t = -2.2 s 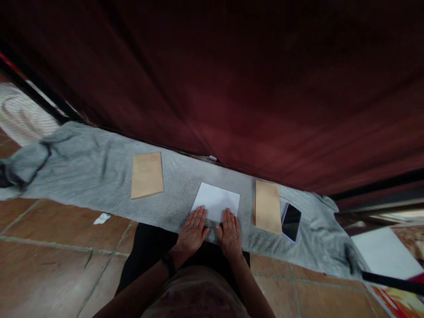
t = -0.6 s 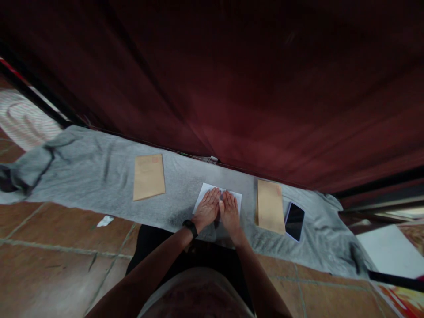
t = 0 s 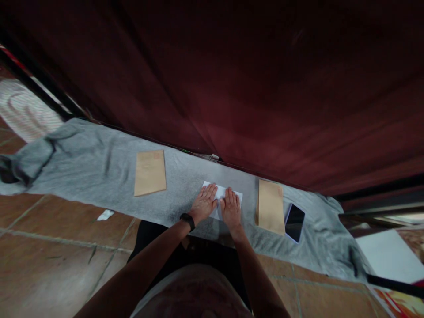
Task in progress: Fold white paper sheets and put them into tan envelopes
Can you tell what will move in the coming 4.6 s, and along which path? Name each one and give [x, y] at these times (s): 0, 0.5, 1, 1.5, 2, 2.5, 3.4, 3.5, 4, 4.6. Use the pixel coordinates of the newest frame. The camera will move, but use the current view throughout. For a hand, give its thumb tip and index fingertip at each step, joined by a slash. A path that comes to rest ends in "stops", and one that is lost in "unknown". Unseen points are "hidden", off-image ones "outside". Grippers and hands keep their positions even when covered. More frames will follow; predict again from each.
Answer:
left hand: [216, 201]/[217, 189] [214, 200]/[213, 188] [211, 209]/[214, 196] [199, 211]/[198, 198] [199, 207]/[196, 200] [200, 206]/[196, 202] [200, 209]/[199, 197] [206, 210]/[207, 197] [217, 204]/[222, 193] [211, 200]/[204, 188]
right hand: [222, 201]/[226, 191] [227, 203]/[235, 194] [220, 214]/[224, 201] [227, 219]/[235, 207] [230, 220]/[237, 208] [227, 218]/[232, 206] [233, 214]/[240, 203] [233, 213]/[238, 202] [222, 203]/[224, 193] [227, 204]/[234, 194]

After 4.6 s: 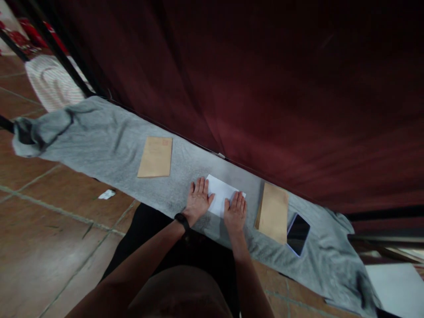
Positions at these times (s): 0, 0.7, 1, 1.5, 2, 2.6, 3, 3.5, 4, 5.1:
white paper sheet: [221, 197] [221, 197] [222, 184] [219, 202] [217, 204] [217, 206] [221, 197] [220, 196] [220, 197] [219, 200]
left hand: [213, 194]/[207, 181] [203, 195]/[202, 187] [207, 180]/[207, 182] [207, 221]/[213, 221] [198, 221]/[210, 216] [200, 213]/[208, 213] [206, 198]/[205, 201] [205, 195]/[204, 198] [204, 196]/[204, 199] [205, 213]/[208, 213]
right hand: [228, 201]/[237, 193] [230, 207]/[236, 197] [238, 204]/[244, 196] [231, 220]/[238, 205] [229, 231]/[222, 220] [231, 226]/[226, 219] [234, 209]/[231, 212] [232, 204]/[233, 201] [232, 205]/[234, 198] [229, 223]/[225, 219]

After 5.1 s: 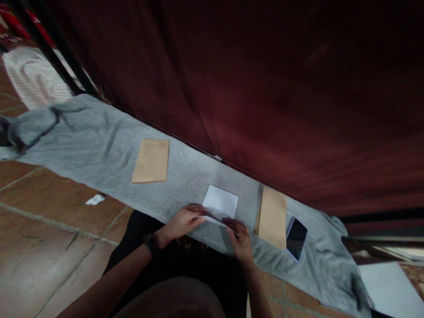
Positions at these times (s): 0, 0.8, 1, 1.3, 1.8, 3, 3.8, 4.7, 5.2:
left hand: [204, 220]/[208, 220] [208, 200]/[205, 200] [210, 197]/[204, 197] [211, 196]/[205, 196] [211, 195]/[206, 195] [231, 220]/[234, 206] [216, 215]/[211, 197] [212, 213]/[210, 196] [225, 207]/[226, 194]
right hand: [229, 230]/[225, 225] [235, 211]/[234, 213] [236, 209]/[235, 212] [236, 207]/[236, 210] [226, 206]/[228, 196] [227, 221]/[229, 207] [227, 219]/[230, 207] [220, 206]/[224, 196] [227, 210]/[230, 197]

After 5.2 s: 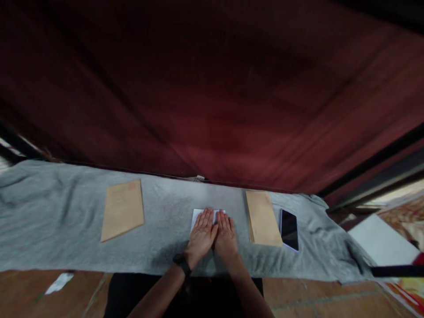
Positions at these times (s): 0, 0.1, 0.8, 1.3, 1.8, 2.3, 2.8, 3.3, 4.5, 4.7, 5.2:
left hand: [213, 227]/[212, 212] [213, 227]/[210, 212] [203, 226]/[201, 212] [201, 226]/[202, 213] [197, 226]/[195, 211] [214, 233]/[211, 219] [204, 238]/[200, 221] [202, 238]/[200, 222] [202, 229]/[203, 214] [201, 229]/[202, 215] [201, 229]/[197, 214]
right hand: [217, 229]/[216, 215] [216, 228]/[216, 215] [213, 222]/[216, 212] [206, 224]/[211, 212] [216, 227]/[223, 214] [219, 228]/[223, 215] [217, 227]/[222, 214] [212, 231]/[214, 218] [208, 225]/[209, 213] [207, 226]/[209, 213] [221, 229]/[226, 217]

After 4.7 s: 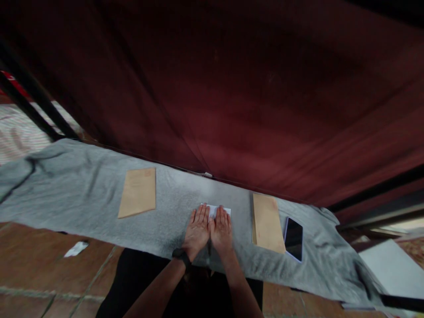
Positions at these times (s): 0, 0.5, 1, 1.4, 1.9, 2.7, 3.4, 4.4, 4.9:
white paper sheet: [214, 218] [214, 219] [215, 219] [217, 214] [208, 217] [207, 223] stops
left hand: [206, 222]/[209, 209] [207, 223]/[204, 208] [207, 222]/[204, 209] [213, 229]/[210, 212] [203, 218]/[211, 220] [207, 239]/[206, 223] [197, 237]/[196, 221] [204, 228]/[206, 213] [203, 227]/[204, 212]
right hand: [212, 221]/[216, 209] [226, 226]/[231, 215] [231, 223]/[230, 222] [231, 220]/[228, 223] [225, 223]/[220, 218] [221, 234]/[216, 226] [210, 241]/[216, 225] [211, 230]/[211, 217] [209, 227]/[213, 214]

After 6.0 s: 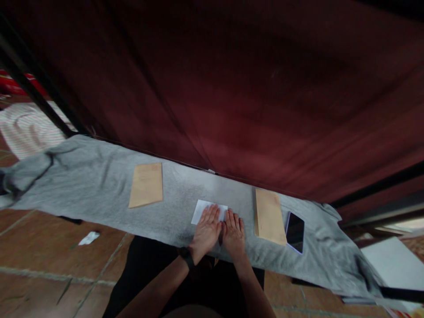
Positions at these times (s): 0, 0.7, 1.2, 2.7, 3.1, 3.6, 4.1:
left hand: [217, 223]/[218, 209] [212, 232]/[215, 216] [213, 245]/[219, 228] [221, 231]/[223, 215] [217, 221]/[216, 206] [211, 221]/[207, 205] [212, 222]/[208, 206]
right hand: [226, 226]/[226, 213] [223, 225]/[223, 213] [222, 225]/[221, 214] [222, 242]/[219, 231] [221, 241]/[219, 230] [223, 234]/[221, 223] [215, 222]/[219, 209]

